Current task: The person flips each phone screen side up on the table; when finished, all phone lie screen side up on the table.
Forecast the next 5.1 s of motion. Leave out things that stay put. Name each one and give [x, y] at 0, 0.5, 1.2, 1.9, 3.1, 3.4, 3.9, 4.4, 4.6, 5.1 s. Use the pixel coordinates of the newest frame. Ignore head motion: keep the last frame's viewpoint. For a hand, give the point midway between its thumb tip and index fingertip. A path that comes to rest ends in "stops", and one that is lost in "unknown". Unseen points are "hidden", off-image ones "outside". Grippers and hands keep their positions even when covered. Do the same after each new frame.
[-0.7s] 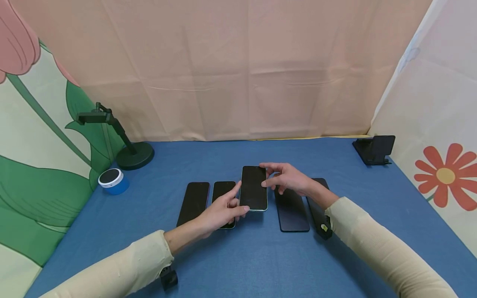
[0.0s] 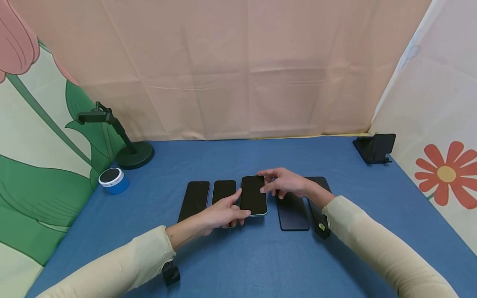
left hand: [243, 200] [244, 203] [244, 206] [246, 215] [245, 213] [245, 213] [245, 214] [245, 214] [253, 209] [276, 209]
right hand: [255, 182] [254, 185] [254, 188] [255, 189] [254, 188] [253, 188] [253, 188] [255, 185] [265, 180] [286, 178]

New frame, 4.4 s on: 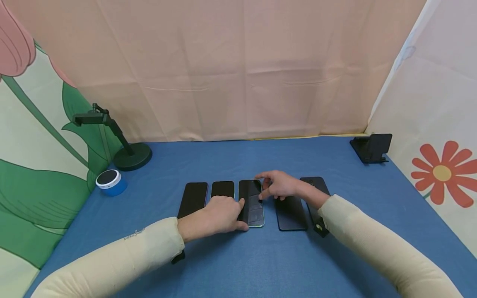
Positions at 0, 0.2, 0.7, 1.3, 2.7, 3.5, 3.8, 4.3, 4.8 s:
dark blue phone: [290, 206] [290, 206] [290, 206] [290, 206] [288, 202] [288, 199] [288, 198] stops
left hand: [243, 214] [251, 210] [274, 209] [280, 215] [278, 215] [278, 215] [278, 214] [291, 211] [297, 208]
right hand: [253, 186] [263, 181] [284, 178] stops

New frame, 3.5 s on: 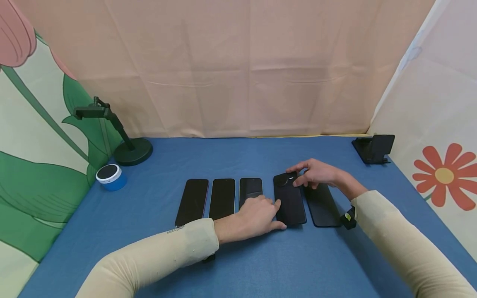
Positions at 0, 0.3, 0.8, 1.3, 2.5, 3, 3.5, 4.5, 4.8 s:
dark blue phone: [290, 199] [290, 198] [288, 196] [288, 195] [285, 193] [284, 192] [280, 189] [276, 192] [278, 187]
left hand: [279, 214] [279, 213] [293, 210] [299, 207] [293, 203] [292, 202] [280, 199] [263, 192] [265, 190]
right hand: [286, 177] [286, 177] [285, 176] [284, 177] [282, 170] stops

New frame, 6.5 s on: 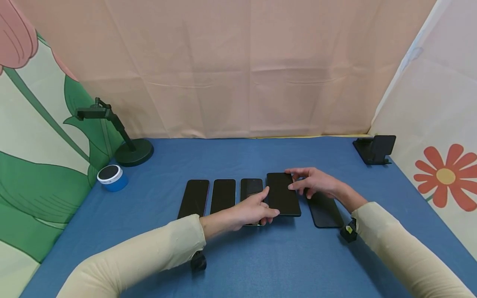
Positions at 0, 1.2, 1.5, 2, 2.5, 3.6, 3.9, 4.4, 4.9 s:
left hand: [271, 198] [272, 204] [273, 204] [275, 214] [274, 213] [273, 214] [273, 214] [279, 214] [301, 208]
right hand: [283, 178] [282, 182] [282, 182] [282, 184] [282, 184] [282, 184] [282, 184] [284, 181] [309, 173]

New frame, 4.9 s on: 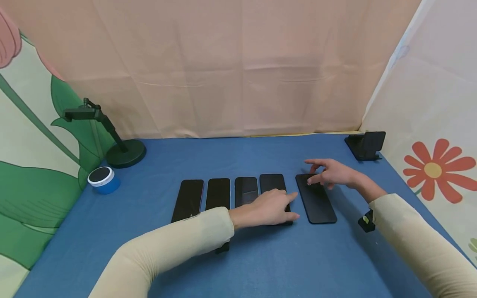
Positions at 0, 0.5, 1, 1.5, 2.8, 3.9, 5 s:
black phone: [316, 199] [316, 199] [316, 199] [318, 198] [317, 195] [315, 191] [308, 185]
left hand: [296, 205] [309, 210] [310, 210] [311, 210] [309, 209] [331, 204] [316, 196]
right hand: [303, 171] [307, 171] [307, 172] [308, 174] [310, 174] [307, 171] [311, 160]

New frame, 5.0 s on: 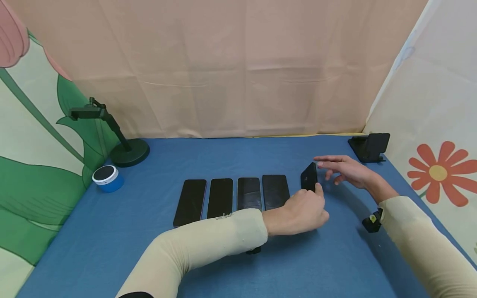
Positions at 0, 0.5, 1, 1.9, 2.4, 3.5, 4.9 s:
black phone: [311, 186] [301, 186] [301, 187] [306, 183] [307, 185] [308, 195] [308, 200]
left hand: [319, 197] [296, 186] [290, 188] [293, 187] [295, 187] [296, 198] [301, 213]
right hand: [313, 161] [316, 161] [314, 166] [309, 166] [307, 170] [305, 180] [306, 183]

